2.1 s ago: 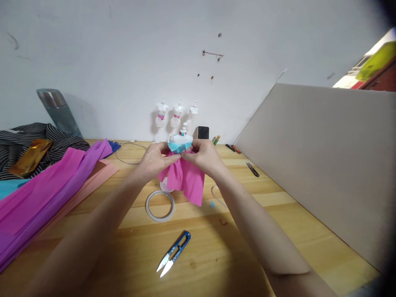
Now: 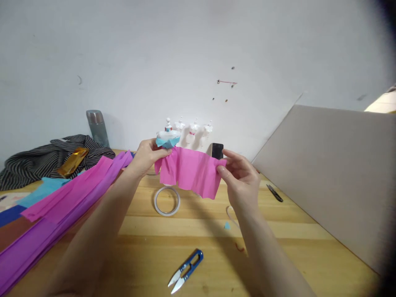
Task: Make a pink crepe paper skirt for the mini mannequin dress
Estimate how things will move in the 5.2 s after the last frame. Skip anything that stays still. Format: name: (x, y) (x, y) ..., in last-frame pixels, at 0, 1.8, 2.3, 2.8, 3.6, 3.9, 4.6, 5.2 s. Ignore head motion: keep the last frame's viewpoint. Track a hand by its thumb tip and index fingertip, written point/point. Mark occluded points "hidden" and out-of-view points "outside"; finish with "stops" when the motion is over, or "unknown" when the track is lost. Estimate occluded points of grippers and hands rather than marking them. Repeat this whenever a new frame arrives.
mini mannequin with turquoise bodice: (167, 144) (156, 133) (158, 135) (154, 134) (158, 142) (162, 143) (169, 147) (168, 145)
pink crepe paper skirt: (190, 171) (171, 163) (171, 171) (167, 171) (175, 179) (175, 181) (174, 184) (190, 170)
white tape roll: (167, 201) (190, 218) (186, 208) (183, 213) (186, 221) stops
left hand: (173, 151)/(171, 147) (165, 143)/(164, 138) (166, 148)/(165, 140) (161, 148)/(162, 139) (167, 154)/(164, 140) unknown
right hand: (219, 165)/(223, 153) (190, 203)/(192, 212) (190, 195)/(184, 195) (196, 198)/(189, 200) (190, 177)/(181, 179) (191, 182)/(183, 180) (190, 182)/(184, 180) (211, 175)/(211, 172)

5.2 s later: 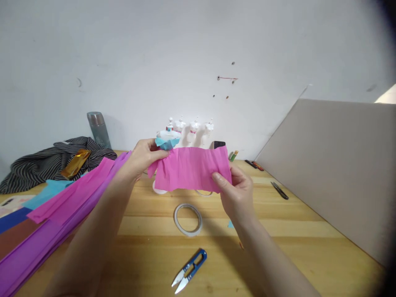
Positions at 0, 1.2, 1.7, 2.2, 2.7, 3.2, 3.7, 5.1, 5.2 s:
mini mannequin with turquoise bodice: (168, 144) (174, 154) (168, 153) stops
pink crepe paper skirt: (191, 169) (191, 177) (186, 178) (182, 180) (180, 176) (169, 175) stops
white tape roll: (188, 219) (188, 219) (188, 219) (188, 219) (188, 219) (188, 219) (188, 219) (191, 210) (191, 209)
left hand: (169, 154)/(169, 150) (173, 163)/(174, 159) (171, 161)/(171, 156) (168, 157)/(169, 156) (151, 142)/(151, 147) (149, 133)/(150, 144) (163, 142)/(161, 164) (177, 211)/(176, 213) (177, 206)/(181, 204)
right hand: (212, 174)/(213, 171) (211, 169)/(212, 158) (204, 175)/(201, 163) (199, 177)/(197, 167) (197, 177)/(198, 164) (197, 179)/(198, 164) (197, 205)/(197, 207) (204, 207)/(200, 211) (205, 212)/(200, 212)

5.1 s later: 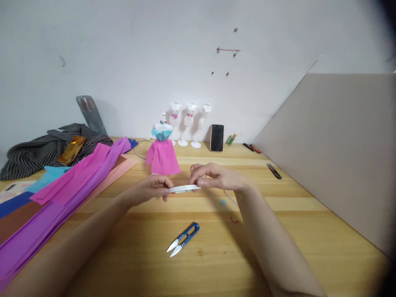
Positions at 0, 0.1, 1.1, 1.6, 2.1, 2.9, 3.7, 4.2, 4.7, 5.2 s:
white tape roll: (184, 189) (184, 188) (180, 188) (179, 186) (179, 185) (181, 185) (181, 186) (183, 186) (191, 183) (191, 186)
left hand: (171, 191)/(171, 193) (171, 186)/(175, 184) (172, 191)/(172, 199) (172, 188)/(171, 196) (171, 188)/(169, 196) (172, 189)/(171, 195) (186, 188)/(178, 194) (179, 189)/(176, 194) (177, 191)/(173, 193) (180, 194)/(171, 198)
right hand: (195, 186)/(192, 190) (196, 190)/(192, 191) (184, 190)/(193, 194) (180, 186)/(190, 191) (181, 185)/(191, 190) (182, 186)/(188, 190) (183, 189)/(189, 193) (186, 186)/(184, 187) (203, 166)/(180, 180) (198, 180)/(192, 177)

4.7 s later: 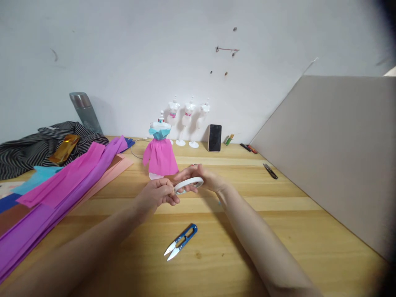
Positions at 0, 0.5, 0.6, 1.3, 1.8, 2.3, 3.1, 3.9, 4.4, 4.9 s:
white tape roll: (189, 184) (189, 187) (190, 186) (191, 188) (192, 186) (190, 180) (193, 184) (196, 187) (196, 188) (194, 191)
blue thread snips: (181, 241) (181, 241) (181, 241) (181, 241) (175, 243) (204, 218) hidden (206, 208) stops
left hand: (175, 191)/(170, 194) (177, 194)/(169, 199) (177, 196)/(170, 201) (179, 198)/(173, 202) (179, 197)/(172, 201) (180, 197)/(175, 202) (185, 203)/(179, 209) (187, 207)/(180, 214) stops
right hand: (201, 166)/(177, 180) (196, 180)/(190, 178) (197, 178)/(191, 176) (224, 170)/(212, 174) (187, 243)/(175, 238) (200, 211)/(197, 224) unknown

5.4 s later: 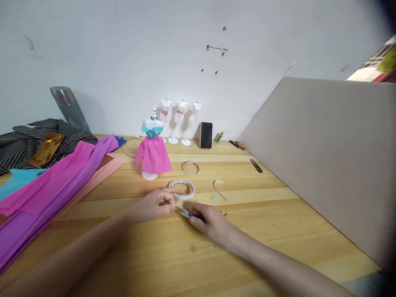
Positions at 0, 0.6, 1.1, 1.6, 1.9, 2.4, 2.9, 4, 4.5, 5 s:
blue thread snips: (192, 215) (201, 226) stops
short strip of double-sided tape: (176, 201) (173, 200) (169, 197) (178, 176) (168, 164) (157, 161) (152, 157) (151, 161) (155, 165) (154, 164)
left hand: (174, 209)/(168, 213) (173, 207)/(166, 213) (172, 204)/(165, 209) (176, 187)/(171, 197) (166, 173)/(165, 181) (157, 168)/(162, 173) (154, 172)/(168, 168) (159, 178)/(170, 185) (165, 182)/(177, 176) (163, 181)/(171, 175)
right hand: (189, 219)/(190, 222) (192, 191)/(188, 191) (194, 190)/(187, 194) (177, 175)/(175, 177) (170, 165)/(169, 165) (161, 174)/(160, 168) (165, 174)/(160, 179) (171, 168)/(166, 176) (171, 166)/(173, 175) (172, 171)/(169, 177)

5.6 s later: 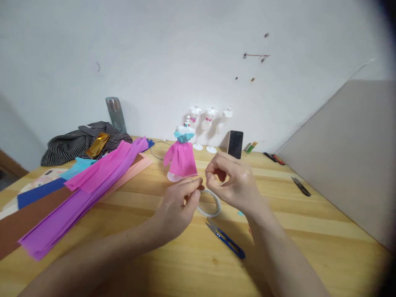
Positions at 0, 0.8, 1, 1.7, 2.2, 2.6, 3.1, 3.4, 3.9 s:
short strip of double-sided tape: (204, 181) (188, 183) (187, 183) (185, 184) (179, 174) (179, 168) (172, 170) stops
left hand: (199, 193)/(206, 196) (171, 173)/(172, 181) (174, 176)/(178, 184) (165, 160)/(169, 167) (170, 167)/(166, 169) (173, 169)/(169, 169) (171, 169)/(170, 168) (171, 169)/(169, 168) (166, 163)/(170, 171)
right hand: (213, 173)/(213, 180) (204, 175)/(209, 181) (202, 175)/(207, 181) (196, 177)/(202, 182) (189, 168)/(193, 172) (190, 165)/(190, 168) (185, 190)/(186, 192) (183, 210)/(183, 212) (175, 208)/(178, 211)

